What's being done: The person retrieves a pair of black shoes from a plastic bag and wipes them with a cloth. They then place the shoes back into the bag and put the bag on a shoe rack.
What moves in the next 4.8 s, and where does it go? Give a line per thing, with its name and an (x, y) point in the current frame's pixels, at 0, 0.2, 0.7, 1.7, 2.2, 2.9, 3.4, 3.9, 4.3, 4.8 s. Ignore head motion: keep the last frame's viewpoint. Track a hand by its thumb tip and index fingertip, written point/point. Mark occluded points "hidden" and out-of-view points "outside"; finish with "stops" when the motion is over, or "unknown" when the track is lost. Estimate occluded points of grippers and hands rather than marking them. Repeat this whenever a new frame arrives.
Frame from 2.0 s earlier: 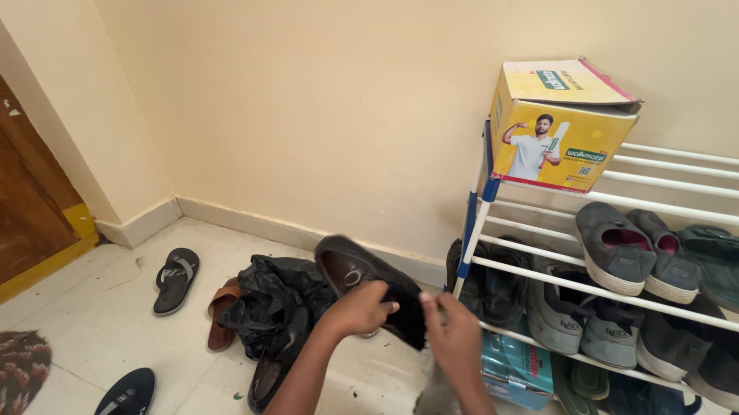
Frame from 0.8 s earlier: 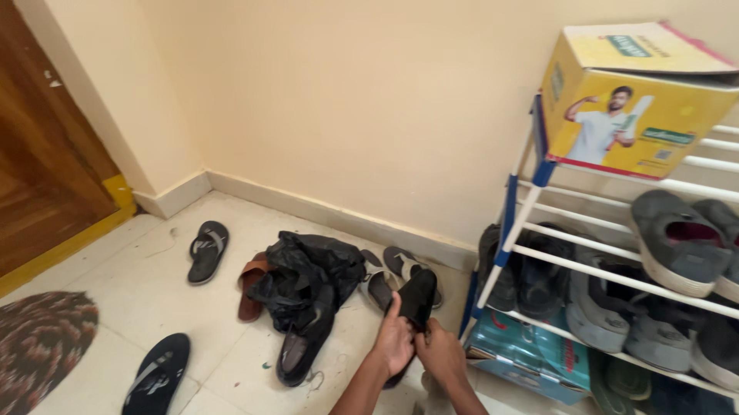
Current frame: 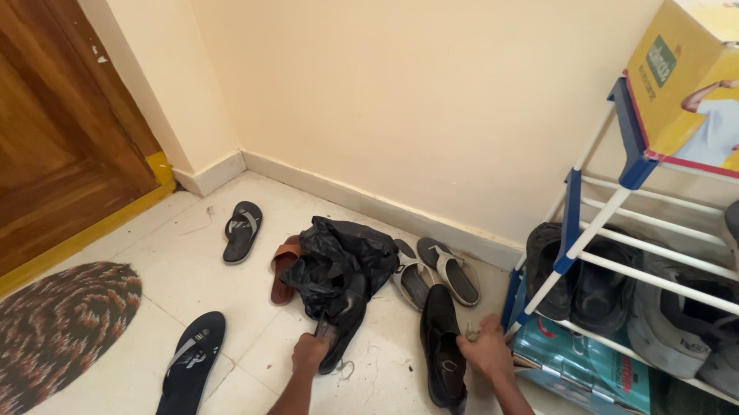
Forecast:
black leather shoe: (339, 326) (340, 325) (401, 292) (448, 275) (476, 275) (514, 280) (547, 301) (544, 312) (528, 306) (504, 314)
beige cloth: (477, 386) (476, 382) (441, 396) (429, 397) (500, 361) (471, 382) (489, 336) (506, 344) (542, 336) (537, 382)
left hand: (326, 339)/(314, 339) (327, 336)/(321, 335) (381, 318)/(380, 313) (392, 262)/(418, 252) (395, 251)/(437, 244) (380, 271)/(449, 256) (374, 269)/(462, 264) (378, 274)/(466, 270) (483, 321)/(482, 307) (473, 329)/(471, 322)
right hand: (460, 336)/(485, 326) (467, 336)/(486, 331) (402, 329)/(436, 296) (436, 300)/(459, 278) (541, 264)/(557, 267) (474, 302)/(460, 285) (462, 318)/(449, 306) (465, 334)/(453, 322) (499, 310)/(482, 284) (544, 296)/(523, 257)

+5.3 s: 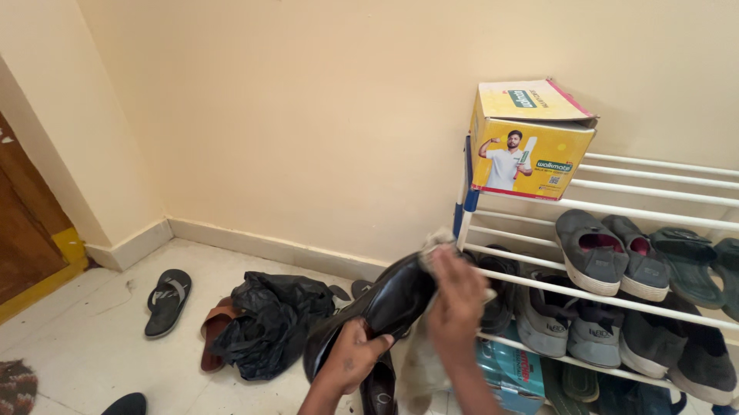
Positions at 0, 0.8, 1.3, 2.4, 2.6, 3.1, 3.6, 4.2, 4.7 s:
black leather shoe: (381, 307) (380, 283) (390, 291) (400, 303) (397, 276) (401, 297) (390, 281) (401, 286) (403, 290)
beige cloth: (427, 346) (398, 341) (430, 333) (434, 343) (415, 289) (436, 358) (423, 361) (432, 366) (458, 329)
left hand: (393, 338)/(391, 329) (326, 305)/(378, 290) (334, 324)/(385, 308) (344, 333)/(398, 302) (336, 320)/(393, 288) (349, 325)/(400, 298) (358, 306)/(396, 289) (366, 305)/(407, 292) (372, 307)/(409, 295)
right hand: (449, 287)/(437, 252) (393, 344)/(374, 317) (399, 337)/(384, 309) (440, 288)/(432, 256) (401, 341)/(411, 301) (439, 275)/(455, 237) (418, 329)/(424, 313) (418, 309)/(423, 299) (437, 262)/(443, 258)

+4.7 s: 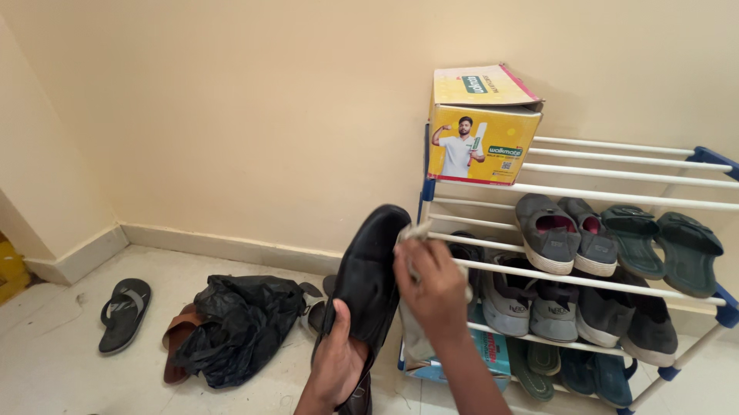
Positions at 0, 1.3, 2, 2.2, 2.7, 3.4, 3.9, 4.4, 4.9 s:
black leather shoe: (367, 282) (350, 277) (352, 275) (352, 275) (351, 278) (325, 311) (337, 279) (318, 281) (316, 264)
beige cloth: (418, 317) (385, 353) (376, 359) (370, 377) (365, 382) (369, 349) (416, 348) (374, 366) (349, 341)
left hand: (336, 302)/(374, 287) (292, 295)/(352, 274) (288, 296)/(364, 273) (287, 296)/(365, 277) (310, 291)/(367, 283) (370, 346)/(370, 318) (378, 333)/(371, 289) (283, 251)/(305, 273) (303, 258)/(323, 273)
right hand: (396, 252)/(401, 248) (374, 274)/(378, 265) (369, 292)/(368, 287) (350, 320)/(351, 314) (348, 323)/(350, 320) (335, 316)/(333, 301) (379, 313)/(393, 265) (353, 339)/(378, 303) (332, 272)/(329, 251)

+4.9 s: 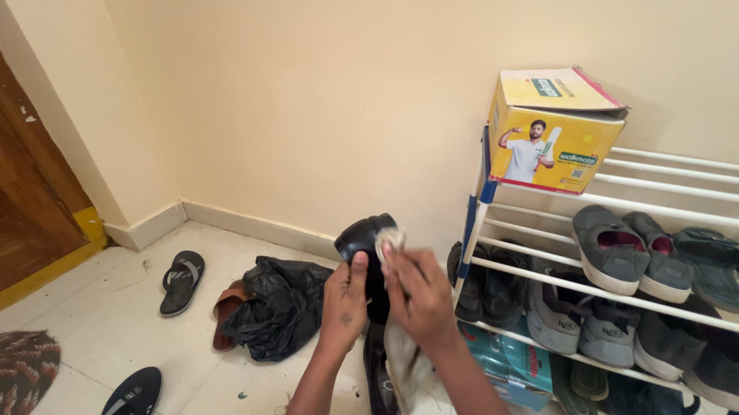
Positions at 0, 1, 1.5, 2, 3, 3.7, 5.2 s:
black leather shoe: (369, 259) (388, 241) (362, 271) (354, 263) (373, 271) (377, 289) (377, 309)
beige cloth: (402, 340) (404, 360) (413, 357) (404, 364) (397, 339) (414, 364) (422, 370)
left hand: (359, 252)/(374, 269) (362, 255)/(377, 255) (317, 244)/(349, 248) (309, 249)/(341, 250) (344, 269)/(371, 260) (392, 333)/(396, 312) (378, 338)/(376, 333)
right hand: (389, 269)/(388, 249) (376, 270)/(371, 243) (419, 306)/(420, 286) (393, 315)/(393, 300) (435, 263)/(437, 259) (409, 273)/(403, 261) (434, 296)/(416, 284)

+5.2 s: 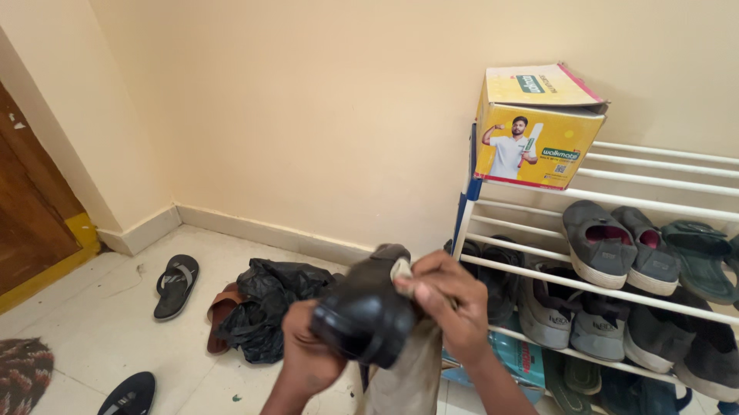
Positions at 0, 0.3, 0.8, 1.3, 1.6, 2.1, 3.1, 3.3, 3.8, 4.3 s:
black leather shoe: (365, 307) (358, 310) (357, 314) (358, 305) (357, 304) (367, 303) (355, 289) (364, 295) (352, 292) (345, 286)
beige cloth: (410, 367) (426, 351) (417, 362) (422, 356) (398, 364) (403, 371) (408, 365) (414, 371) (411, 362) (390, 361)
left hand: (367, 336)/(364, 331) (359, 334)/(351, 330) (360, 335)/(349, 319) (359, 325)/(351, 302) (372, 332)/(362, 297) (383, 330)/(371, 305) (367, 322)/(347, 285) (363, 315)/(340, 278) (355, 314)/(328, 279) (363, 317)/(342, 280)
right hand: (420, 292)/(403, 280) (418, 254)/(410, 253) (411, 272)/(411, 272) (420, 265)/(420, 271) (412, 280)/(406, 289) (402, 315)/(405, 311) (407, 279)/(408, 285) (433, 270)/(436, 283) (409, 276)/(407, 280) (393, 268)/(390, 277)

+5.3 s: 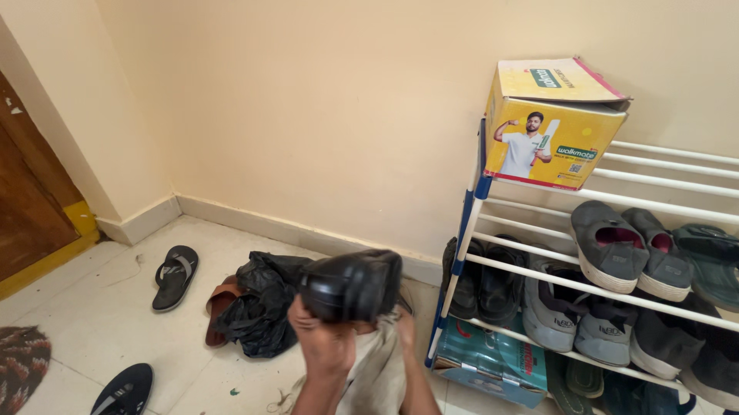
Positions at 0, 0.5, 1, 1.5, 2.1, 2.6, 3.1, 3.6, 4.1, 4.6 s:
black leather shoe: (350, 286) (224, 261) (121, 284) (207, 305) (403, 327) (401, 341) (373, 330) stops
beige cloth: (375, 369) (332, 336) (225, 336) (197, 386) stops
black plastic bag: (266, 303) (266, 303) (266, 303) (266, 303) (266, 303) (275, 255) (281, 227) (273, 219) (228, 116) (246, 93)
left hand: (354, 308)/(332, 287) (255, 283)/(226, 266) (127, 310)/(125, 294) (221, 345)/(227, 335) (280, 321)/(255, 291) (279, 236)/(272, 238) (235, 197)/(261, 205) (199, 319)/(180, 323) (228, 369)/(211, 372) (229, 380)/(209, 378)
right hand: (385, 307)/(374, 312) (351, 264)/(331, 272) (245, 245)/(235, 242) (273, 292)/(249, 310) (400, 346)/(403, 344) (409, 336)/(426, 315) (336, 237)/(319, 216) (290, 170)/(292, 159) (261, 148)/(264, 145) (277, 57)/(286, 59)

